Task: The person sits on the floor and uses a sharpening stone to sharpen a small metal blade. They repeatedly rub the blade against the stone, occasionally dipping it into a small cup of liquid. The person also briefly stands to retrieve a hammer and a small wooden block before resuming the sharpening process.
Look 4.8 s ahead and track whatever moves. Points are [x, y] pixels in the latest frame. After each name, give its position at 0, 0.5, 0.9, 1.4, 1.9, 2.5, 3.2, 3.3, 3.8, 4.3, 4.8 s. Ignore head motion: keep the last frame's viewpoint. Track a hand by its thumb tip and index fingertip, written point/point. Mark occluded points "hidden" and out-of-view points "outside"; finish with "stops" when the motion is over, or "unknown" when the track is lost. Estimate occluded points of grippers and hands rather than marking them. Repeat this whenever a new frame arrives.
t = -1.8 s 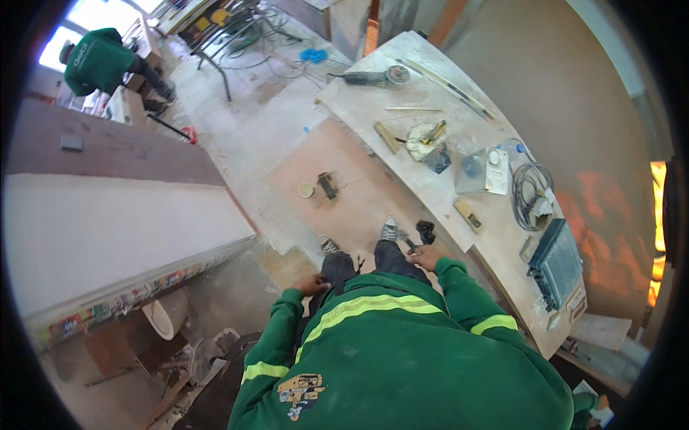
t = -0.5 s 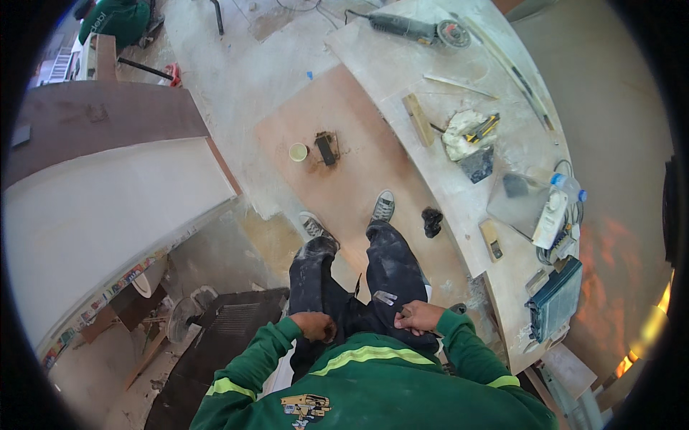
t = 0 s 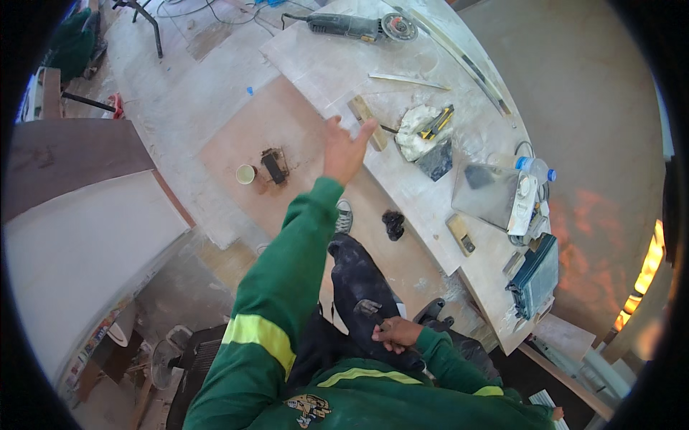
claw hammer: [376, 319] [376, 256] [329, 178] [308, 164] [316, 162] [322, 172] [337, 173] [341, 174] [351, 173] [350, 187] [350, 187]
small wooden hand plane: [367, 123] [306, 155] [273, 170] [279, 150] [287, 150] [291, 155] [287, 160] [290, 158] [302, 163] [316, 160] [317, 146]
flat metal plane blade: hidden [318, 163] [283, 173] [277, 141] [283, 140] [288, 146] [292, 150] [299, 151] [316, 164] [332, 176] [334, 172]
left hand: [370, 129]/[340, 123] [301, 146]/[299, 135] [269, 162]/[272, 157] [265, 140]/[275, 138] [271, 137]/[281, 137] [272, 145]/[287, 143] [274, 145]/[291, 142] [280, 144]/[295, 141] [313, 157]/[312, 153] [323, 153]/[321, 148] [322, 141]/[314, 134]
right hand: [374, 336]/[377, 338] [370, 266]/[378, 258] [329, 185]/[337, 182] [310, 169]/[313, 163] [321, 169]/[324, 161] [321, 177]/[324, 170] [333, 178]/[338, 174] [339, 178]/[345, 174] [351, 175]/[360, 169] [332, 174]/[333, 173] [334, 174]/[334, 170]

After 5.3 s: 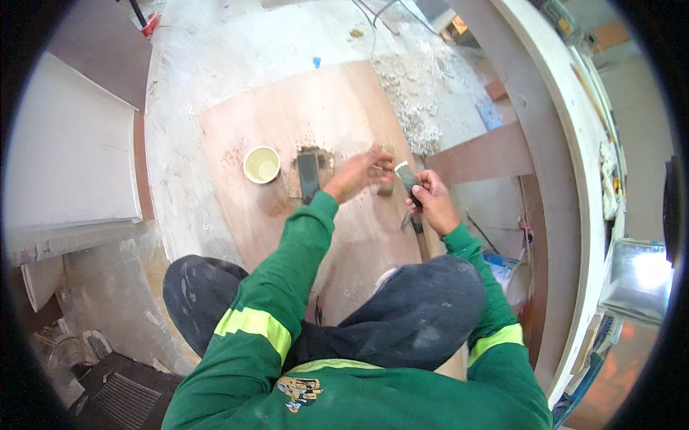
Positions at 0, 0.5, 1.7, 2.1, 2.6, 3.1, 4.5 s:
flat metal plane blade: [409, 182] [405, 155] [334, 170] [339, 165] [334, 166] [338, 159] [326, 149]
left hand: [385, 156]/[390, 158] [390, 148]/[394, 153] [327, 195]/[301, 188] [312, 192]/[321, 189] [309, 194]/[311, 201] [290, 190]/[263, 192] [284, 168]/[257, 154]
right hand: [416, 187]/[414, 180] [399, 163]/[409, 155] [324, 176]/[334, 176] [327, 167]/[338, 170] [323, 170]/[336, 168] [331, 165]/[347, 161] [327, 156]/[331, 141]

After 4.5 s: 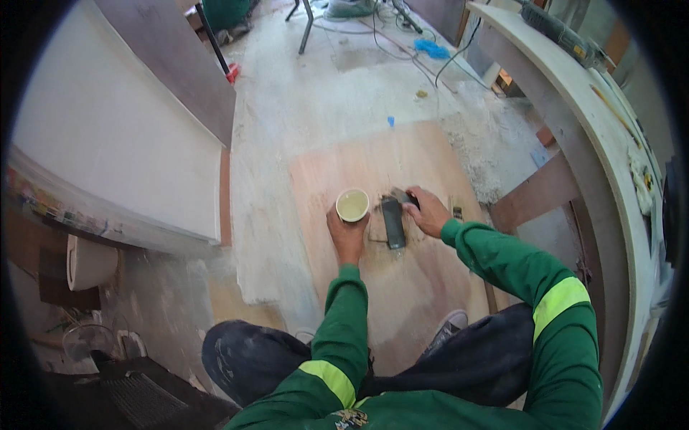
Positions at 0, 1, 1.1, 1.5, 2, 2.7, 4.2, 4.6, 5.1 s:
flat metal plane blade: [405, 198] [378, 206] [377, 204] [404, 202] [413, 219] [397, 223] [398, 210] [398, 212] [405, 237]
red paper cup: [352, 205] [367, 205] [363, 205] [337, 203] stops
left hand: [367, 214]/[343, 200] [379, 216]/[359, 198] [375, 215]/[354, 197] [355, 211]/[329, 200] [350, 214]/[322, 214] [383, 235]/[373, 231] [396, 242]/[390, 236] stops
right hand: [406, 204]/[409, 191] [383, 211]/[388, 200] [383, 206]/[389, 195] [410, 194]/[405, 206] [419, 214]/[411, 214] [406, 236]/[401, 216] [408, 229]/[396, 208] [408, 233]/[397, 210] [419, 246]/[400, 228]

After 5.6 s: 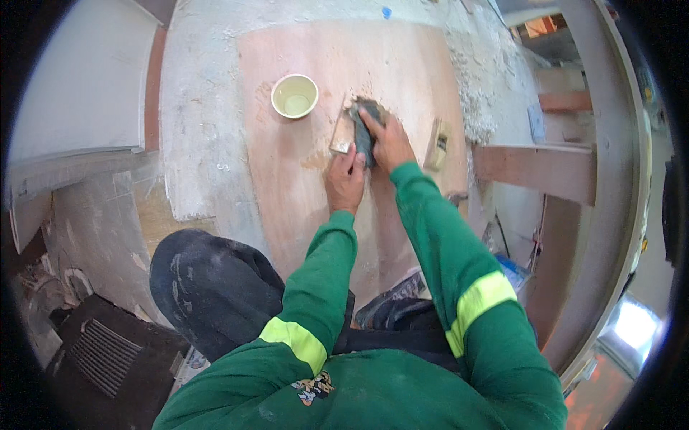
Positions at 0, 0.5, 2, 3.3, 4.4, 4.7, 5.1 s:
flat metal plane blade: [364, 111] [369, 116] [381, 100] [412, 133] [412, 132] [409, 132] [407, 133]
left hand: [362, 159]/[355, 149] [360, 156]/[354, 146] [369, 154]/[362, 144] [395, 107]/[380, 93] [425, 135]/[386, 98] [418, 137]/[382, 102] [415, 140]/[381, 106]
right hand: [380, 133]/[363, 108] [382, 140]/[369, 113] [388, 108]/[389, 90] [425, 129]/[406, 149] [428, 131]/[414, 140] [424, 130]/[416, 143] [424, 132]/[416, 145]

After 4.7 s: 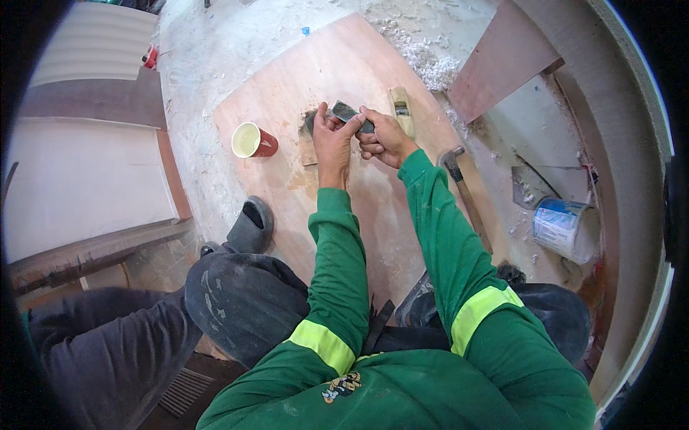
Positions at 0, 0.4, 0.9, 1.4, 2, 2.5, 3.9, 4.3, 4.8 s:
flat metal plane blade: [352, 117] [354, 119] [351, 122] [345, 128] [335, 135] [331, 138] [338, 139] [346, 142] [346, 153]
left hand: [359, 117]/[323, 105] [361, 121]/[328, 109] [361, 121]/[327, 112] [356, 126]/[326, 119] [346, 135]/[317, 127] [340, 137]/[312, 127] [335, 151]/[330, 130] [343, 160]/[331, 138] [345, 168]/[335, 147]
right hand: [364, 108]/[362, 123] [365, 109]/[364, 125] [362, 112]/[363, 127] [355, 117]/[359, 131] [346, 126]/[350, 139] [342, 129]/[344, 144] [343, 136]/[345, 127] [357, 155]/[341, 139] [362, 166]/[345, 145]

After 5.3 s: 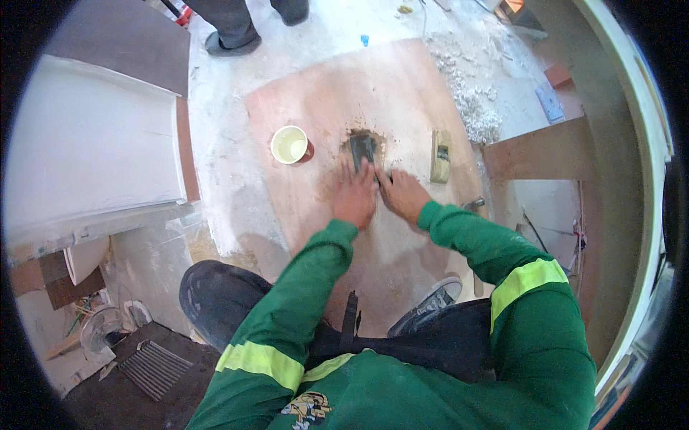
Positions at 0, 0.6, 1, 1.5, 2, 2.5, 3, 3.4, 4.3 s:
flat metal plane blade: [381, 175] [369, 149] [369, 143] [374, 164] [373, 156] [366, 131] [366, 147] [362, 145] [379, 171]
left hand: [374, 187]/[369, 163] [366, 159]/[360, 137] [363, 156]/[359, 134] [369, 178]/[364, 155] [367, 164]/[362, 141] [359, 143]/[355, 121] [362, 159]/[358, 136] [360, 157]/[354, 135] [372, 136]/[371, 135]
right hand: [389, 189]/[380, 166] [375, 165]/[369, 141] [376, 164]/[369, 138] [384, 178]/[375, 155] [384, 168]/[374, 145] [374, 146]/[367, 121] [378, 166]/[369, 143] [376, 162]/[366, 139] [389, 194]/[376, 167]

